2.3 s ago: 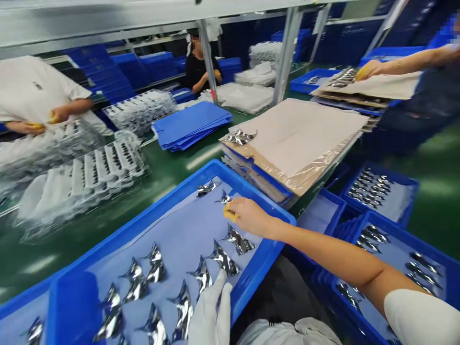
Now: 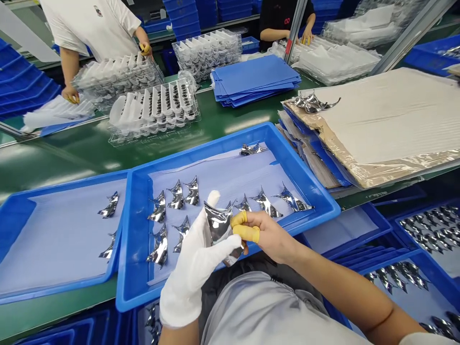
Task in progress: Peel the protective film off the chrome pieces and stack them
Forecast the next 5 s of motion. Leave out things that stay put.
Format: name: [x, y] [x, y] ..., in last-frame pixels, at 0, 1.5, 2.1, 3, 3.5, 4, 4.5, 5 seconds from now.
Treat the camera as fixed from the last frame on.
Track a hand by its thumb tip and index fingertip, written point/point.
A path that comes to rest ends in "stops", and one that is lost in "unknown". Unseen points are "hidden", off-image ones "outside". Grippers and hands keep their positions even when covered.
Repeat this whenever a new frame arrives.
curved chrome piece: [223, 233] [237, 235] [233, 227] [232, 242] [238, 233] [231, 235] [231, 242] [234, 219]
left hand: [230, 229]/[214, 197] [231, 200]/[223, 206] [221, 209]/[225, 203] [227, 210]/[242, 220] [230, 238]/[217, 217] [220, 227]/[217, 206] [214, 207]/[223, 210] [217, 218]/[221, 206]
right hand: [229, 232]/[235, 238] [238, 220]/[239, 226] [240, 223]/[243, 230] [234, 245]/[241, 245] [245, 238]/[245, 245] [241, 247]/[238, 251] [239, 246]/[241, 249] [242, 219]/[245, 220]

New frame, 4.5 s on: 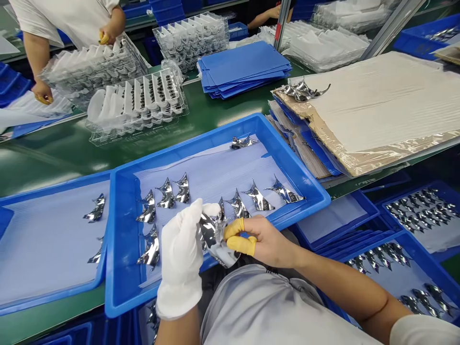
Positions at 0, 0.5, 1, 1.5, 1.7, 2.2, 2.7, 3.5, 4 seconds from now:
curved chrome piece: [218, 241] [221, 216] [206, 176] [199, 178] stops
curved chrome piece: [242, 143] [242, 143] [242, 143] [240, 142] [239, 142] [218, 197] [206, 226] [216, 238] [222, 245]
left hand: [200, 205]/[210, 208] [203, 216]/[209, 204] [216, 239]/[219, 222] [216, 242]/[220, 225] [215, 241]/[223, 227] [209, 226]/[205, 204] [203, 232]/[196, 206] [210, 219]/[201, 199] [209, 207]/[206, 220]
right hand: [226, 244]/[229, 247] [228, 216]/[232, 217] [197, 180]/[200, 183] [219, 150]/[223, 145] [240, 140]/[244, 134] [220, 184]/[214, 184] [219, 247]/[209, 245] [220, 234]/[227, 236] [221, 226]/[225, 234]

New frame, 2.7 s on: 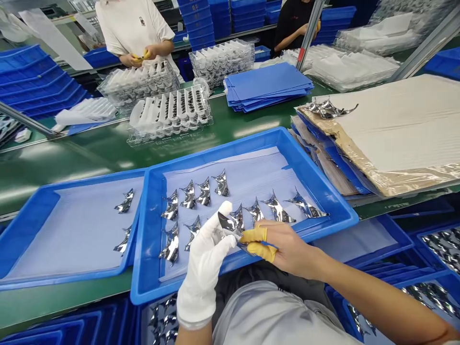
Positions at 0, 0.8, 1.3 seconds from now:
curved chrome piece: [234, 228] [245, 241] [250, 248]
left hand: [232, 233]/[225, 208] [240, 222]/[230, 202] [240, 210]/[235, 222]
right hand: [251, 249]/[241, 246] [252, 236]/[256, 240] [252, 229]/[253, 238]

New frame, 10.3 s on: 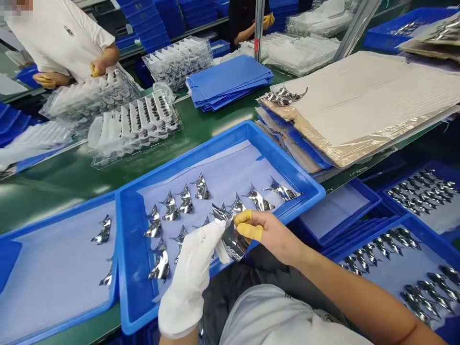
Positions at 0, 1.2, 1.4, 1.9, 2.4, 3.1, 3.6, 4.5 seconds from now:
curved chrome piece: [232, 236] [231, 261] [232, 265] [197, 251] [176, 257] [198, 241] [202, 237] [202, 225]
right hand: [235, 227]/[234, 229] [240, 266]/[242, 272] [235, 247]/[242, 252] [204, 235]/[214, 243] [187, 235]/[197, 243] [201, 238]/[211, 242] [210, 233]/[219, 240] [219, 235]/[217, 242]

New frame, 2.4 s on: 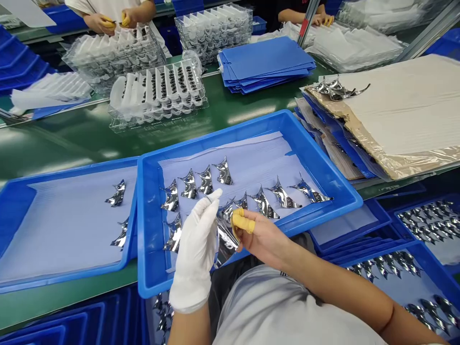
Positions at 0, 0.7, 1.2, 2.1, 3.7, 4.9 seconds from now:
curved chrome piece: [226, 238] [256, 227] [268, 224] [259, 211] [243, 164] [241, 162]
left hand: [219, 203]/[218, 196] [238, 196]/[258, 192] unknown
right hand: [231, 217]/[234, 227] [259, 224]/[258, 230] [270, 221]/[265, 229] [272, 225]/[265, 231] [248, 168]/[245, 170] [246, 205]/[245, 210]

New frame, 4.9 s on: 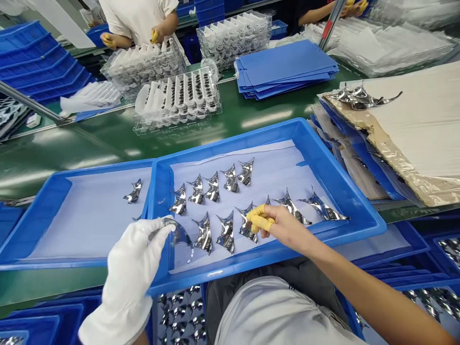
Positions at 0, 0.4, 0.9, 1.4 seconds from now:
curved chrome piece: [178, 236] [233, 254] [238, 244] [232, 247]
left hand: [170, 229]/[169, 228] [215, 232]/[214, 225] [239, 247]/[225, 209] [220, 238]/[221, 219]
right hand: [249, 219]/[248, 224] [238, 249]/[243, 262] [248, 254]/[248, 260] [252, 274]/[243, 277]

